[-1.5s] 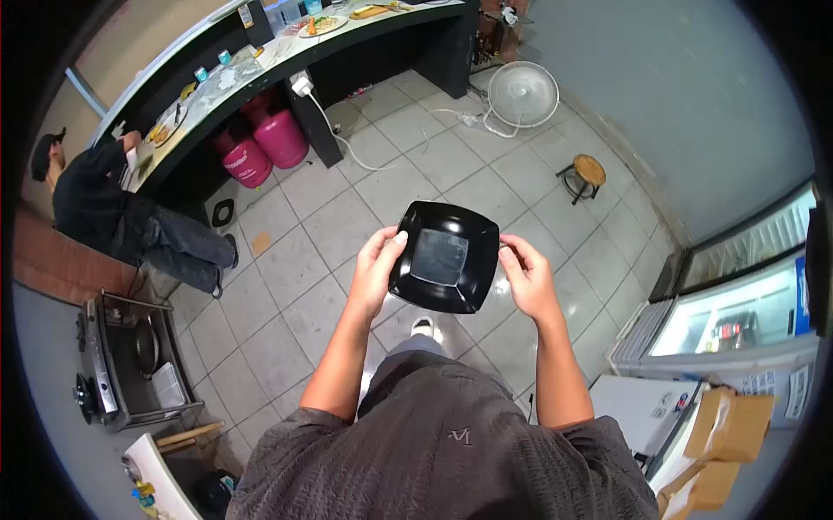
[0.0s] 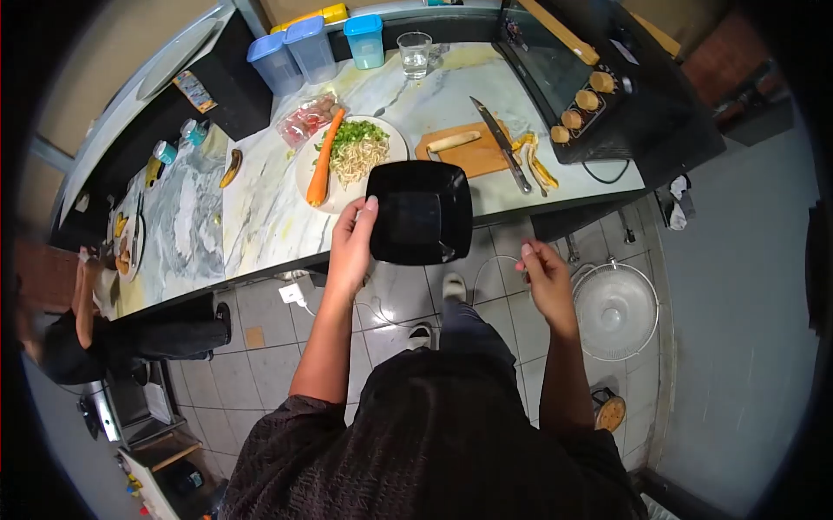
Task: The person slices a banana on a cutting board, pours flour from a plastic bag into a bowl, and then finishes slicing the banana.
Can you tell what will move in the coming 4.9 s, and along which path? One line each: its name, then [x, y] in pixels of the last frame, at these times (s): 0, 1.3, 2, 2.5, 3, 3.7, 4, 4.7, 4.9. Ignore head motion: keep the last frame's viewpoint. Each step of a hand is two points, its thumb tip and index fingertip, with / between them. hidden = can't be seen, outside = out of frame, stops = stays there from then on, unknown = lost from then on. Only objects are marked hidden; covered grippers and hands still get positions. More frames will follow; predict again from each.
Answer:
black square bowl: [419, 212] [431, 98] stops
long kitchen knife: [501, 144] [497, 111] [523, 119] [524, 103] [531, 107] [537, 111] [506, 123] [497, 123] [498, 124]
peeled banana: [453, 140] [453, 140] [453, 140] [454, 141] [451, 133] [475, 132] stops
left hand: [371, 200]/[376, 199] [405, 86]/[401, 98] [416, 103]/[398, 97] [440, 156]/[433, 140] [439, 146]/[434, 138] [483, 146]/[478, 128] [466, 147]/[459, 137] stops
right hand: [523, 249]/[518, 245] [504, 171]/[523, 162] [526, 157]/[525, 164] [527, 162]/[527, 172] [532, 162]/[531, 173] [538, 170]/[533, 178] [515, 181]/[514, 187] [501, 180]/[499, 183] [501, 181]/[500, 184]

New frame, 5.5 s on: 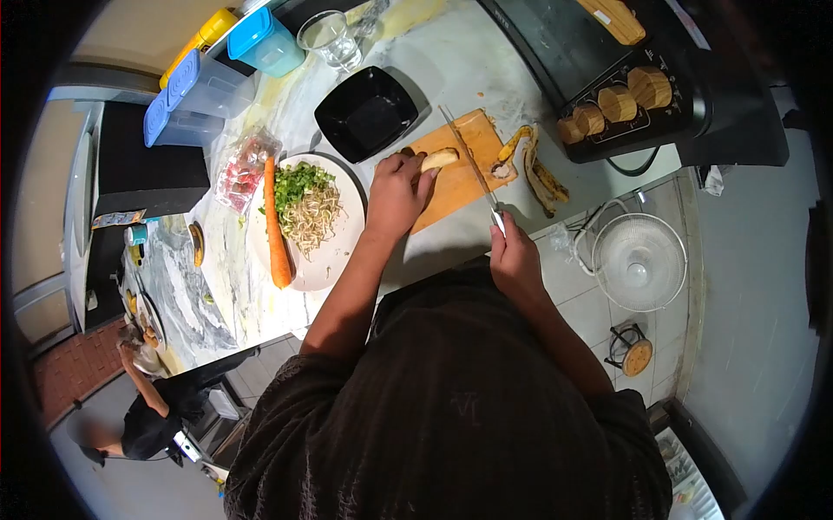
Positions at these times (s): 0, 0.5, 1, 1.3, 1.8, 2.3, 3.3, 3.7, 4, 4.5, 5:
long kitchen knife: [474, 169] [511, 175] [533, 183] [533, 185] [512, 164] [485, 161] [499, 157] [511, 149] [490, 157] [492, 157] [502, 150]
peeled banana: [429, 161] [439, 166] [451, 173] [451, 173] [443, 164] [426, 164] [426, 161] [397, 169] [411, 173] [413, 170] [406, 174]
left hand: [432, 173]/[423, 158] [461, 168]/[474, 136] [506, 178]/[530, 132] [497, 166]/[515, 123] [434, 183]/[423, 151] [425, 183]/[413, 164] [428, 180]/[418, 160] [401, 188]/[389, 174] [417, 190]/[408, 173] [416, 184]/[415, 175] [398, 177]/[394, 172]
right hand: [494, 229]/[500, 213] [529, 232]/[542, 210] [543, 239]/[556, 219] [544, 239]/[557, 222] [521, 221]/[523, 220] [501, 208]/[511, 221] [519, 206]/[521, 217] [522, 198]/[527, 212] [507, 208]/[508, 216] [512, 210]/[512, 217] [521, 204]/[522, 217]

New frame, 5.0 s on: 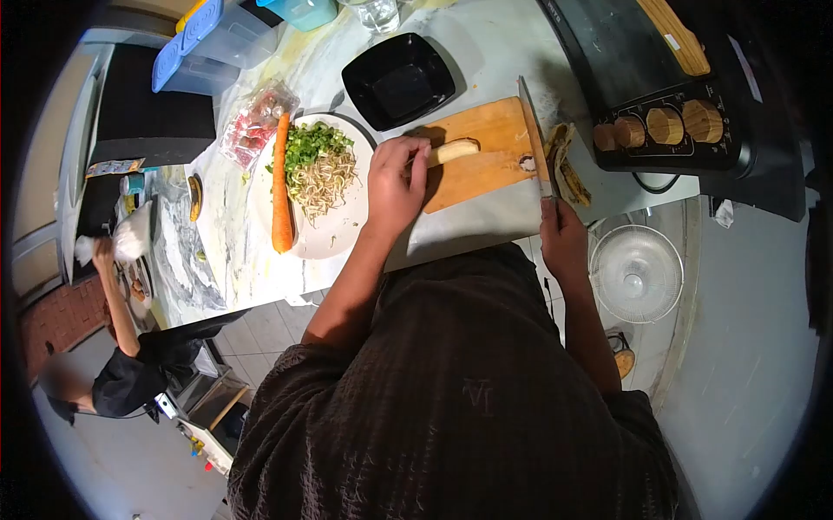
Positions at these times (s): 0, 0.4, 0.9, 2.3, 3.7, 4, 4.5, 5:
long kitchen knife: [535, 143] [562, 155] [582, 177] [564, 168] [545, 157] [537, 159] [559, 164] [583, 186]
peeled banana: [444, 153] [455, 160] [470, 169] stops
left hand: [426, 153]/[422, 147] [493, 128]/[490, 121] [547, 133]/[536, 131] [540, 141]/[534, 133] [462, 137]/[466, 123] [448, 142]/[457, 133] [487, 137]/[480, 141] [538, 134]/[544, 125]
right hand: [546, 201]/[544, 214] [567, 217]/[561, 224] [584, 241]/[581, 242] [572, 236]/[567, 239] [554, 222]/[557, 213] [546, 222]/[549, 213] [562, 231]/[564, 219] [581, 255]/[584, 245]

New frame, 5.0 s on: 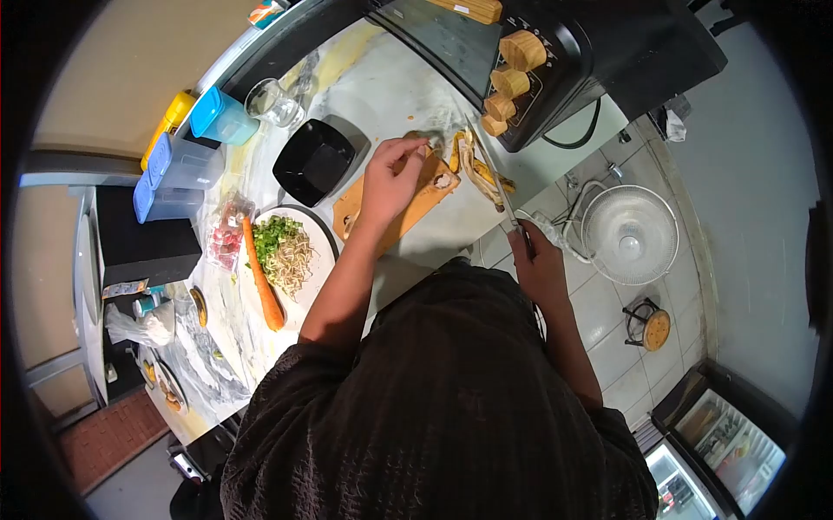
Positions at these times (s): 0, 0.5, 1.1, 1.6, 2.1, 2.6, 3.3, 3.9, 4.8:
black square bowl: [314, 161] [314, 161] [314, 161] [314, 161] [314, 161] [314, 161] [314, 161] [310, 163] [288, 181]
long kitchen knife: [492, 175] [487, 180] [475, 191] [427, 181] [446, 164] [438, 164] [403, 153] [423, 180] [423, 180]
peeled banana: [356, 206] [356, 206] [356, 206] [347, 207] [363, 205] [378, 198] [375, 208] stops
left hand: [422, 152]/[425, 143] [403, 140]/[402, 125] [364, 140]/[359, 133] [374, 209]/[365, 187] [377, 215]/[364, 197] [389, 209]/[374, 191] [327, 221]/[325, 223] [302, 247]/[299, 247] [298, 306]/[299, 302]
right hand: [514, 234]/[519, 225] [507, 236]/[514, 227] [493, 246]/[500, 236] [451, 230]/[461, 238] [469, 210]/[483, 223] [464, 205]/[481, 218] [442, 183]/[447, 172] [337, 147]/[350, 135] [324, 159]/[337, 165]

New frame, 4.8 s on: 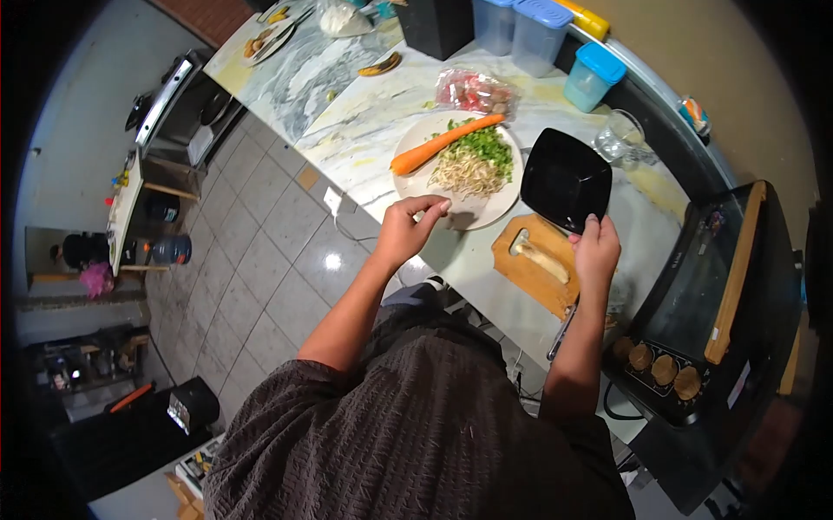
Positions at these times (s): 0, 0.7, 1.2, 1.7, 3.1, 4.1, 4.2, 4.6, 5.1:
black square bowl: [566, 181] [338, 142] [288, 129] [285, 86] [295, 89] [386, 243] [430, 247] [563, 206] [578, 195]
clear plastic bag of flour: [342, 18] [342, 18] [342, 18] [342, 18] [306, 62] [423, 452] [453, 452] [579, 442] [664, 347]
left hand: [444, 206]/[444, 204] [277, 178]/[285, 180] [218, 177]/[224, 179] [242, 115]/[246, 115] [286, 88]/[282, 98] [370, 206]/[364, 209] [408, 210]/[398, 212] [538, 181]/[520, 181] [550, 173]/[532, 179]
right hand: [590, 216]/[582, 224] [375, 158]/[375, 163] [308, 139]/[313, 149] [303, 69]/[316, 75] [268, 18]/[294, 13] [409, 510]/[433, 494] [450, 516]/[468, 497] [593, 490]/[609, 474] [701, 372]/[701, 357]

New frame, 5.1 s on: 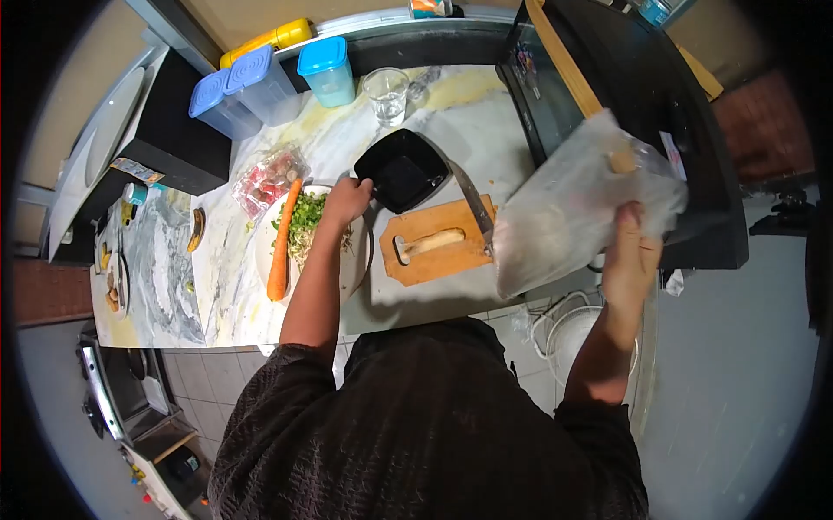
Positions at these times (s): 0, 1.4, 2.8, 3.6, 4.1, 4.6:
clear plastic bag of flour: [575, 211] [518, 156] [502, 151] [476, 166] [478, 166] [487, 174]
left hand: [368, 180]/[363, 196] [522, 121]/[519, 124] [464, 124]/[473, 107] [425, 113]/[426, 86] [514, 133]/[504, 105] [533, 129]/[526, 127]
right hand: [621, 206]/[608, 194] [566, 182]/[587, 170] [565, 173]/[566, 166] [526, 179]/[533, 168] [530, 184]/[540, 175] [538, 191]/[549, 183]

